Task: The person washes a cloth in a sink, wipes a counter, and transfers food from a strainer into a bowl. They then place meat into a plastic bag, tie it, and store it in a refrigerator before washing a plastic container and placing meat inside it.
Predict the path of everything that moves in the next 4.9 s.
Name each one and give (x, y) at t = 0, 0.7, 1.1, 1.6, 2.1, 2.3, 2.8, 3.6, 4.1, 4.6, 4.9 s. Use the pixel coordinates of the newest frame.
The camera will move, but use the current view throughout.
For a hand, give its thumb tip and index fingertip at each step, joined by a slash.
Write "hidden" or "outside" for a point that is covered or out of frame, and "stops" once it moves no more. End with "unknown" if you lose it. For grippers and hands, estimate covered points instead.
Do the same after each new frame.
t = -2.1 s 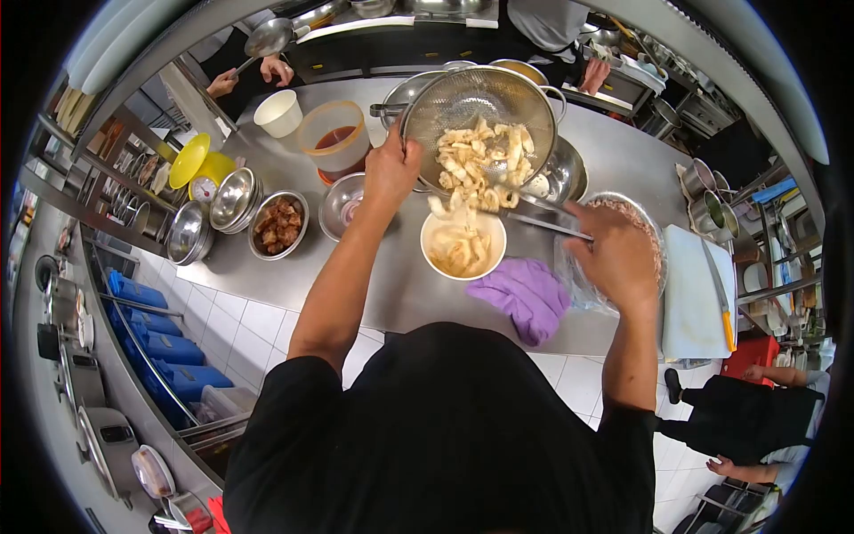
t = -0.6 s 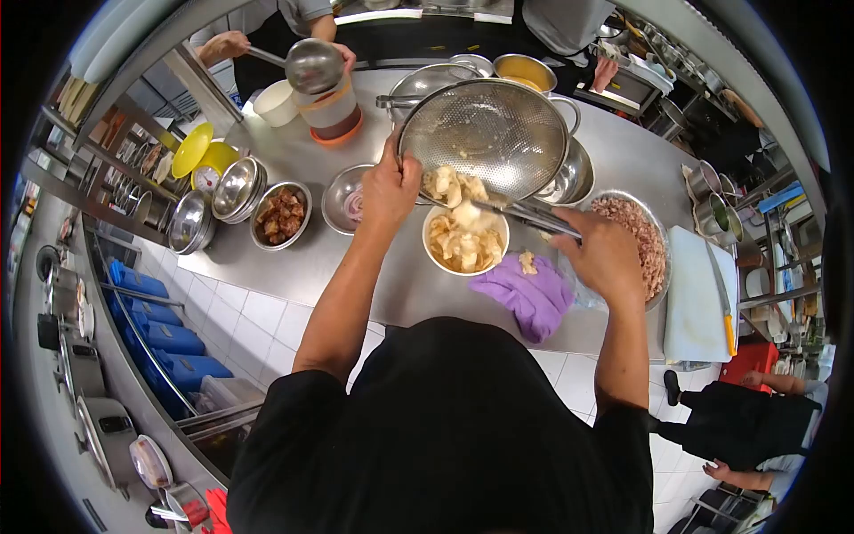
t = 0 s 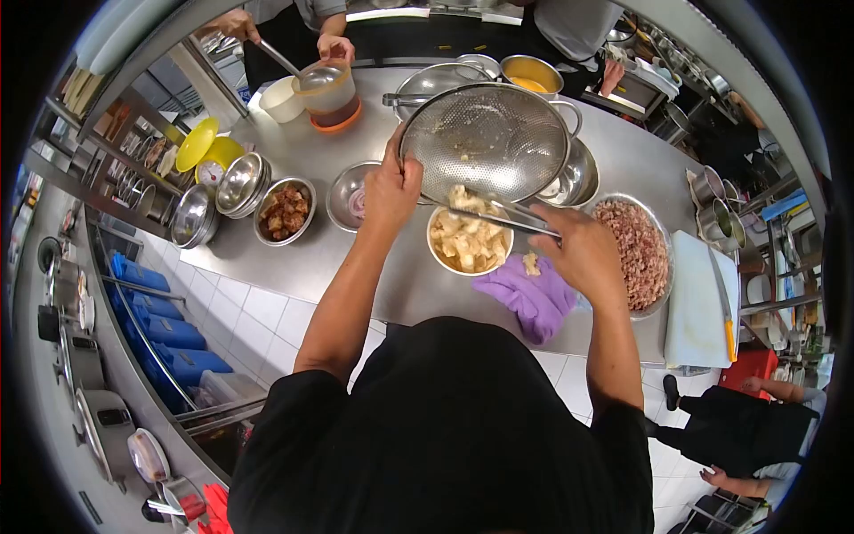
steel mesh strainer: (483, 144) (481, 141) (532, 105) (581, 138) (558, 150) stops
metal tongs: (507, 215) (520, 231) (539, 258) (582, 242) (580, 233) (545, 242) (558, 264) (567, 168) stops
white paper bowl of pale food pieces: (470, 238) (470, 238) (470, 238) (470, 238) (470, 238) (470, 238) (469, 242) (469, 233) (468, 232) (470, 263) (497, 404)
left hand: (411, 157)/(399, 127) (404, 142)/(397, 115) (463, 101)/(465, 64) (532, 129)/(562, 98) (517, 130)/(505, 125) (474, 132)/(470, 133) (451, 274)/(436, 212) (457, 279)/(434, 215) (453, 225)/(453, 184) (383, 112)/(377, 110) (385, 96)/(386, 79)
right hand: (541, 237)/(544, 206) (559, 254)/(556, 221) (575, 288)/(580, 253) (617, 269)/(618, 249) (620, 250)/(613, 233) (597, 263)/(589, 234) (591, 283)/(586, 265) (584, 196)/(590, 178) (501, 269)/(507, 251) (459, 315)/(478, 312) (456, 430)/(473, 439)

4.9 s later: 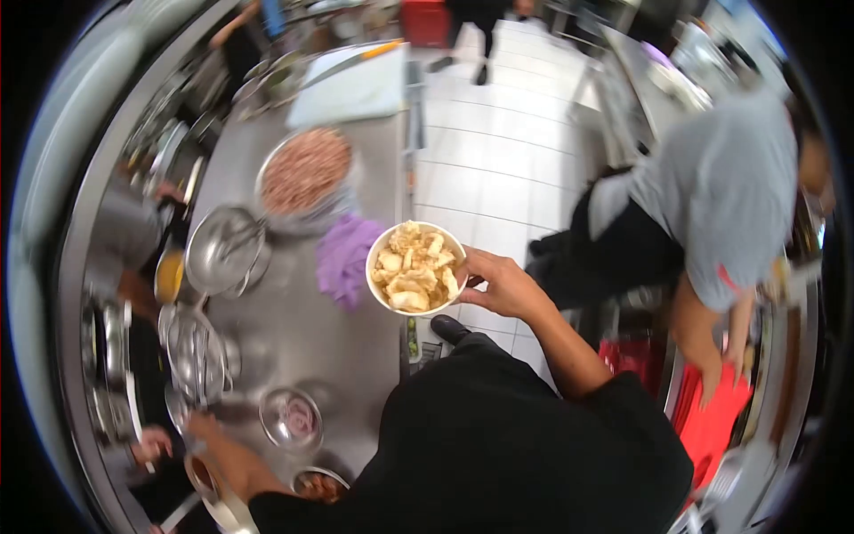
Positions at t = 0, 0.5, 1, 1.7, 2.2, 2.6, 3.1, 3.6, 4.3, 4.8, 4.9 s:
white paper bowl of pale food pieces: (416, 268) (529, 173) (559, 99) (670, 106) (664, 89) hidden hidden hidden hidden hidden hidden
empty steel bowl with red scraps: (179, 407) (131, 363) (206, 215) (341, 71) (375, 75) (286, 249) outside outside outside outside outside
purple cloth: (346, 258) (346, 258) (346, 258) (346, 258) (346, 258) (346, 258) (328, 278) (307, 318) stops
left hand: (210, 414)/(195, 414) (143, 370)/(146, 369) (212, 270)/(206, 267) (358, 91)/(347, 92) (383, 119)/(373, 105) (340, 299)/(318, 296) outside outside outside outside outside
right hand: (455, 299)/(460, 280) (540, 207)/(554, 203) (562, 120)/(574, 121) (664, 113)/(673, 119) (623, 92)/(628, 86) (401, 126)/(400, 133) (340, 316)/(316, 315) (381, 467)/(369, 476) outside outside outside

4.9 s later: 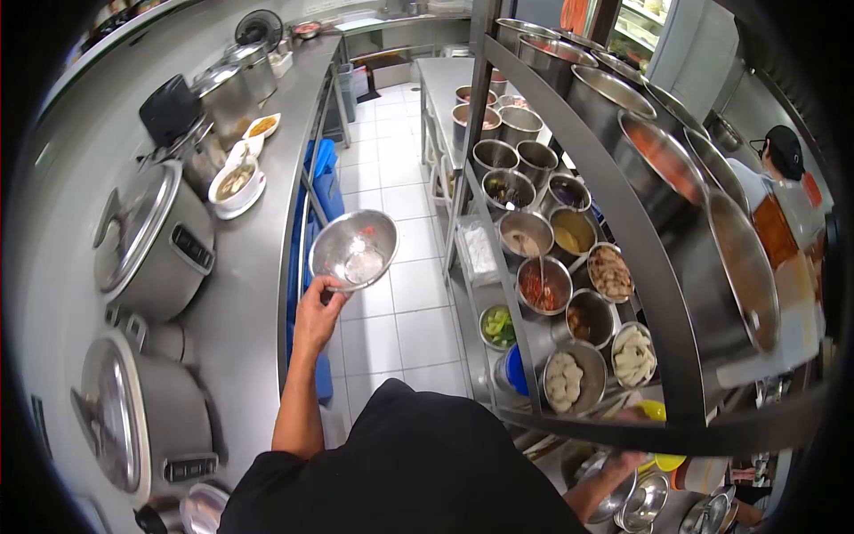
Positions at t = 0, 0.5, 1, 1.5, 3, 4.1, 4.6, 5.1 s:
empty steel bowl with red scraps: (354, 250) (437, 83) (475, 83) hidden hidden hidden hidden hidden
left hand: (343, 294)/(337, 287) (426, 94)/(420, 93) (438, 94)/(429, 82) (434, 295)/(431, 286) outside unknown
right hand: (630, 453)/(623, 417) (631, 450)/(645, 437) (626, 480)/(639, 490) (624, 441)/(623, 435) outside outside outside outside

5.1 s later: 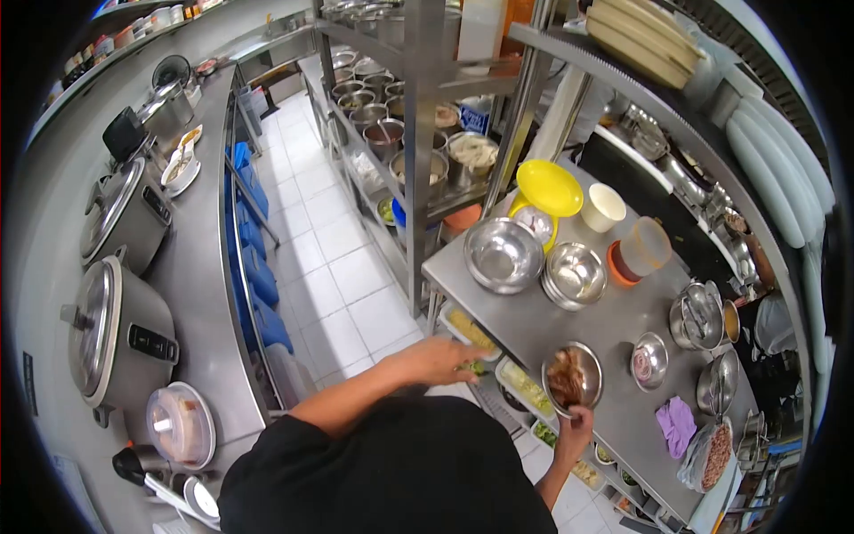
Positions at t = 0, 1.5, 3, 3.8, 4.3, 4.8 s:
steel bowl of browned meat: (572, 378) (418, 118) (405, 126) (403, 116) (362, 185) (512, 240)
left hand: (474, 377)/(489, 344) (393, 111)/(395, 100) (379, 122)/(383, 114) (395, 136)/(390, 128) (335, 225)/(331, 207) (437, 270)/(447, 209)
right hand: (560, 413)/(571, 409) (499, 302)/(514, 290) (508, 309)/(524, 304) (508, 308)/(521, 296) (445, 270)/(455, 229) (532, 299)/(545, 278)

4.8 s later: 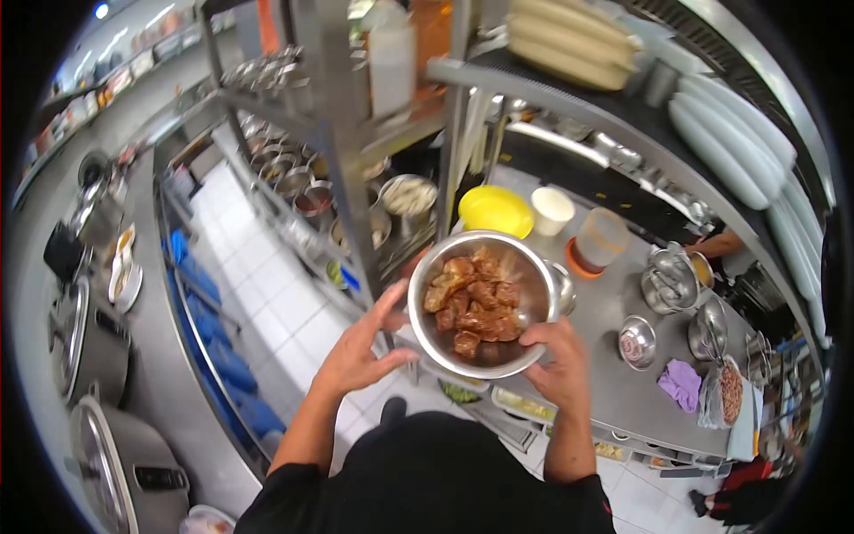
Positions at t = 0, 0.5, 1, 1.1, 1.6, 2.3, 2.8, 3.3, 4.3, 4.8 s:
steel bowl of browned meat: (483, 304) outside outside outside hidden hidden (277, 251) (275, 213) (326, 168) (408, 179)
left hand: (416, 357)/(408, 292) (405, 359)/(407, 330) (404, 355)/(407, 331) (408, 354)/(410, 329) (416, 351)/(421, 328) (384, 346)/(390, 321) (214, 291)/(260, 268) (258, 221)/(260, 216) (310, 170)/(309, 166) (366, 164)/(373, 168)
right hand: (518, 356)/(527, 337) outside (601, 18)/(621, 14) (602, 15)/(629, 7) (631, 98)/(663, 81) outside (331, 294)/(321, 260) (389, 344)/(388, 320) (449, 356)/(459, 343) (456, 373)/(469, 362)

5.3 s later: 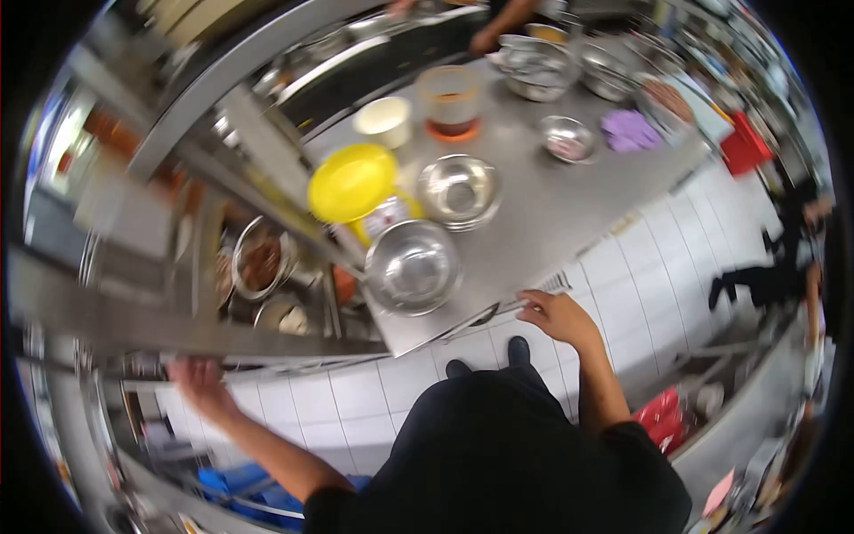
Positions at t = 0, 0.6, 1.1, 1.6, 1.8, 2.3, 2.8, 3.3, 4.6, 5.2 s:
purple cloth: (630, 129) (630, 129) (630, 129) (605, 115) stops
steel bowl of diced raw meat: (667, 104) (667, 104) (667, 104) (667, 104) (667, 104) (668, 102) (681, 115) (684, 113) (683, 117) (689, 112)
clear plastic bag: hidden (667, 128) (667, 128) (667, 128) (667, 128) (673, 125) (684, 102) (677, 100) (667, 96) (680, 94)
left hand: (180, 373)/(182, 351) (634, 299)/(620, 246) (682, 185)/(670, 165) (629, 116)/(618, 101) (652, 117)/(637, 112) (665, 123)/(665, 121) (681, 99)/(675, 94) (668, 87)/(661, 81) (684, 99)/(675, 93) (684, 122)/(675, 113)
right hand: (521, 316)/(522, 296) (643, 299)/(640, 285) (697, 311)/(694, 310) (724, 235)/(722, 237) (722, 179)/(718, 179) (674, 94)/(667, 87) (680, 111)/(673, 108) (685, 100)/(682, 100) (662, 97)/(656, 97) (692, 95)/(689, 97)

